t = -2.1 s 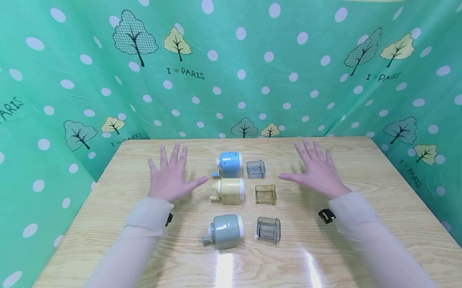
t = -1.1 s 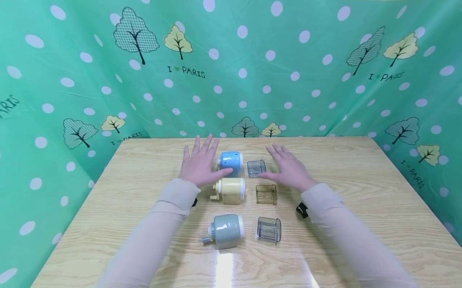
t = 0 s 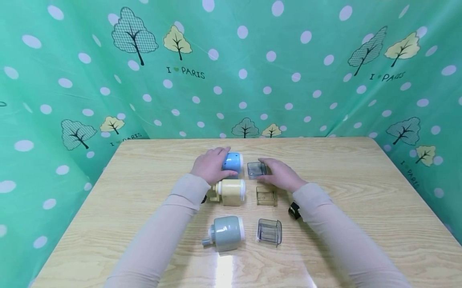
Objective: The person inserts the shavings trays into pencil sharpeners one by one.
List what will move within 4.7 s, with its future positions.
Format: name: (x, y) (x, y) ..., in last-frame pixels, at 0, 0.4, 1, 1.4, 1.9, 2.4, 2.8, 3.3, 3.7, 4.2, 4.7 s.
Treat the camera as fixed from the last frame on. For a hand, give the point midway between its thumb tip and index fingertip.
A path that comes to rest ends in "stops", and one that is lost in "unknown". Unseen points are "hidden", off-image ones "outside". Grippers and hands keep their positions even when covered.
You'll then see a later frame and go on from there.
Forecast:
clear gray shavings tray: (256, 170) (257, 170) (256, 170) (256, 170) (256, 170) (254, 171) (251, 170) (248, 170) stops
right hand: (256, 169) (255, 170) (255, 170) (255, 171) (257, 171) (255, 171) (252, 170) (247, 171) (245, 171) stops

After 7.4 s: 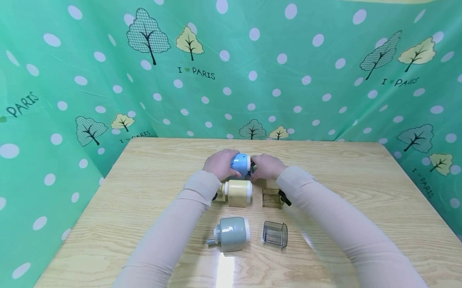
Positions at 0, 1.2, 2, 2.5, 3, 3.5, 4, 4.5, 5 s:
right hand: (248, 174) (245, 173) (246, 173) (245, 173) (244, 173) (244, 173) (245, 172) (248, 165) (254, 167)

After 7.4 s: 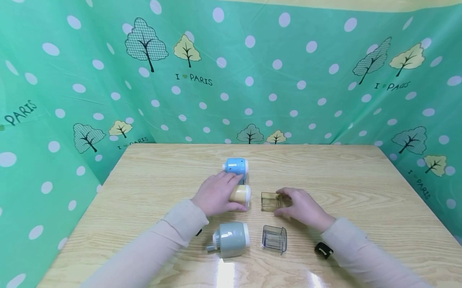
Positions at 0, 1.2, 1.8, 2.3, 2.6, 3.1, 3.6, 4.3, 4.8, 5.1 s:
clear amber shavings tray: (271, 202) (271, 202) (271, 201) (268, 202) (265, 203) (262, 203) (260, 202) stops
right hand: (273, 204) (273, 204) (273, 205) (269, 205) (268, 206) (264, 206) (261, 206) (257, 206) stops

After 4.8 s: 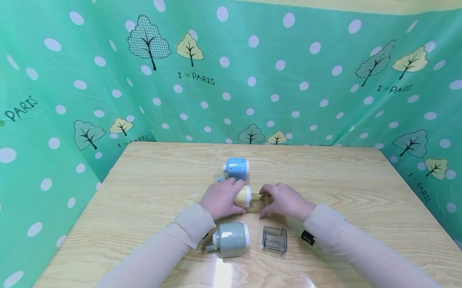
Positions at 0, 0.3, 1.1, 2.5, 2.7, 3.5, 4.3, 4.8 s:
right hand: (257, 206) (257, 206) (256, 205) (253, 205) (251, 205) (248, 206) stops

